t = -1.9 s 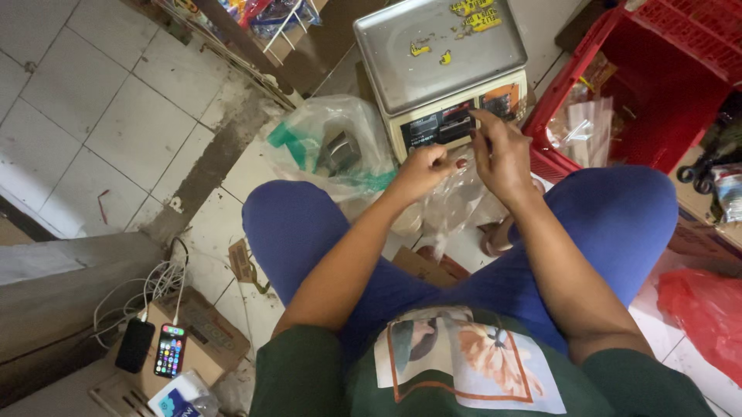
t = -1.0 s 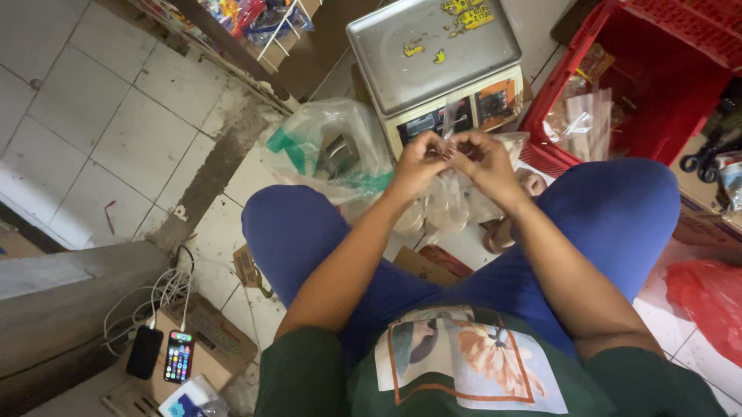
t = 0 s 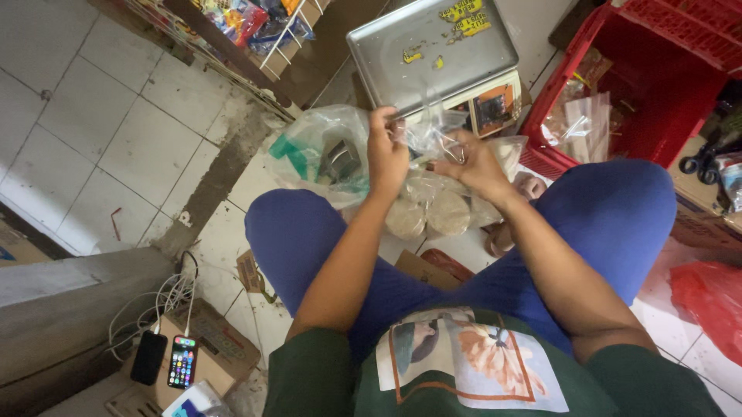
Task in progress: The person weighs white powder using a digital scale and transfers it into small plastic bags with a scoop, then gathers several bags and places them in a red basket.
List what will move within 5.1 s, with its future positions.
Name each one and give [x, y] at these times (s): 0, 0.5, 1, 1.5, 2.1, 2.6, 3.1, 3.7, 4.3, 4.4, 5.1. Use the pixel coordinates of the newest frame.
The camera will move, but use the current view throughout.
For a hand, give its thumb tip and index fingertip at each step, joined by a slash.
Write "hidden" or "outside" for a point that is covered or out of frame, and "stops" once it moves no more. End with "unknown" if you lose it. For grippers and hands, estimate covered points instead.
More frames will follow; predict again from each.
clear plastic bag: [429, 131] [478, 145] [451, 152] [467, 151] [401, 143] [226, 122] [232, 123] [239, 128] [257, 125] [258, 122] [283, 123]
metal scoop cup: [341, 160] [341, 160] [341, 160] [341, 160] [341, 160] [316, 176] hidden hidden [325, 186] [330, 180] [307, 125]
left hand: [401, 127]/[396, 114] [457, 159]/[456, 147] [425, 134]/[427, 130] [455, 158]/[455, 151] [392, 162]/[391, 152] [231, 132]/[227, 131] [235, 135]/[234, 133] [246, 136]/[236, 130] [251, 134]/[250, 136] [251, 135]/[251, 135] [290, 123]/[296, 118]
right hand: [445, 158]/[446, 148] [496, 118]/[497, 113] [473, 165]/[467, 140] [484, 136]/[492, 121] [389, 190]/[379, 152] [325, 171]/[322, 162] [323, 214]/[321, 201] [329, 191]/[333, 186] [339, 171]/[345, 176] [344, 166]/[350, 171] [315, 108]/[324, 106]

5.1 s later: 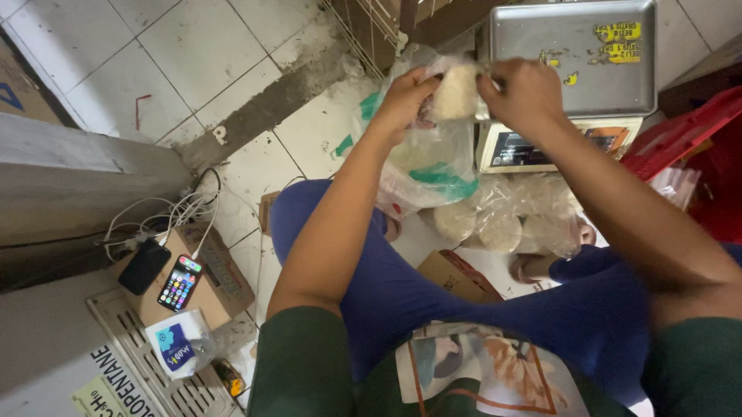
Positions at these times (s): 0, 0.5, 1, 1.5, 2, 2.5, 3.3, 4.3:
clear plastic bag: [427, 79] [421, 99] [377, 70] [374, 67] [383, 74] [414, 78] [416, 116] [375, 86]
metal scoop cup: [457, 93] [422, 81] [426, 141] [415, 149] [404, 157] [453, 144] [406, 72] [405, 150]
left hand: [437, 82]/[441, 79] [409, 72]/[416, 65] [345, 57]/[348, 73] [346, 49]/[348, 56] [352, 49]/[353, 61] [385, 47]/[388, 51] [405, 76]/[412, 85] [334, 67]/[348, 66]
right hand: [485, 80]/[489, 80] [447, 87]/[453, 81] [442, 136]/[447, 132] [401, 164]/[402, 158] [428, 147]/[428, 160] [493, 130]/[492, 147] [426, 87]/[432, 82] [402, 170]/[407, 168]

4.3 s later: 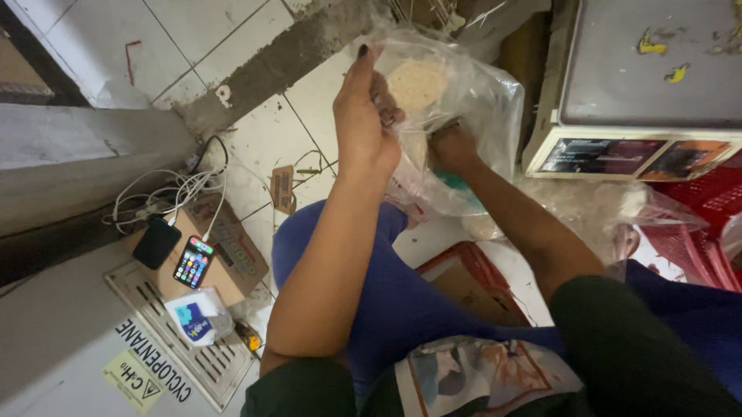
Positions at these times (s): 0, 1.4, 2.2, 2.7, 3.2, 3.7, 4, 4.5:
clear plastic bag: [417, 81] [470, 130] [487, 102] [559, 155] [618, 223] [658, 264] [609, 246] [560, 252]
metal scoop cup: [438, 130] [509, 213] [524, 185] [601, 279] stops
left hand: [362, 54]/[381, 46] [459, 70]/[460, 78] [455, 58]/[461, 63] [541, 102]/[534, 116] [611, 186]/[605, 183] [626, 228]/[615, 232] [582, 214]/[575, 215] [561, 226]/[549, 220]
right hand: [431, 148]/[437, 146] [515, 133]/[533, 128] [530, 168]/[539, 165] [609, 169]/[588, 159] [682, 238]/[671, 231] [727, 280]/[719, 282] [660, 258]/[660, 260] [556, 218]/[556, 200]

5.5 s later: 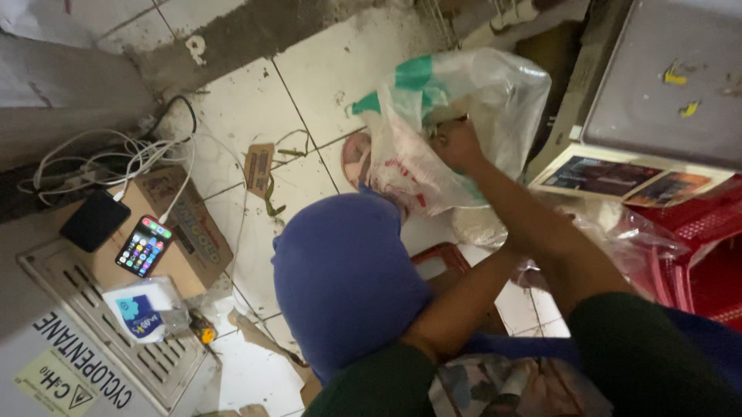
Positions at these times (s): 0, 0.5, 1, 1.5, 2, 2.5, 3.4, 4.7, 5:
clear plastic bag: [499, 226] [517, 227] [570, 228] [588, 234] [585, 236] [558, 233] [557, 215] [547, 214] [547, 214]
metal scoop cup: [446, 125] [474, 141] [710, 265] [673, 282] [635, 259] [628, 215] [496, 128] stops
left hand: [566, 216]/[563, 219] [577, 214]/[578, 218] [604, 210]/[602, 209] [637, 235]/[637, 230] [636, 237]/[630, 225] [598, 217]/[583, 215] [596, 228]/[586, 202] [670, 287]/[692, 273] [672, 286]/[695, 274]
right hand: [436, 143]/[443, 142] [503, 118]/[497, 125] outside/[727, 270] [687, 280]/[688, 278] [661, 269]/[662, 269] [690, 240]/[675, 238] outside [735, 250]/outside outside

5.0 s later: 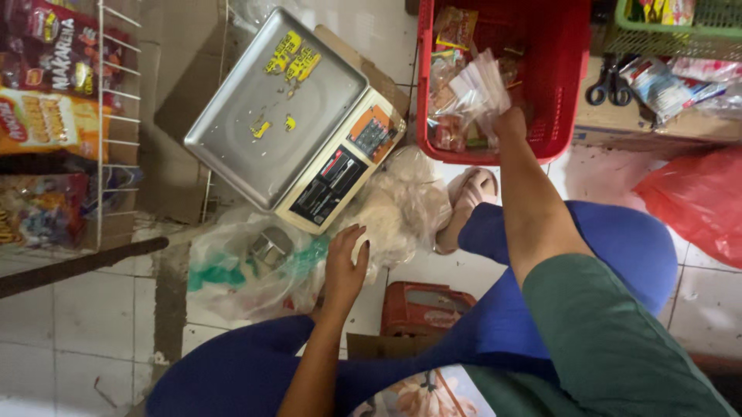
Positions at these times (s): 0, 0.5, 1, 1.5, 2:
clear plastic bag: [487, 83] [467, 81] [483, 74] [371, 162] [356, 225]
left hand: [366, 244]/[363, 227] [372, 236]/[370, 221] [370, 229]/[368, 218] [362, 219]/[365, 206] [358, 217]/[359, 212]
right hand: [493, 109]/[509, 98] [464, 95]/[488, 95] [505, 82]/[506, 77] [399, 184]/[402, 182] [377, 229]/[376, 214]

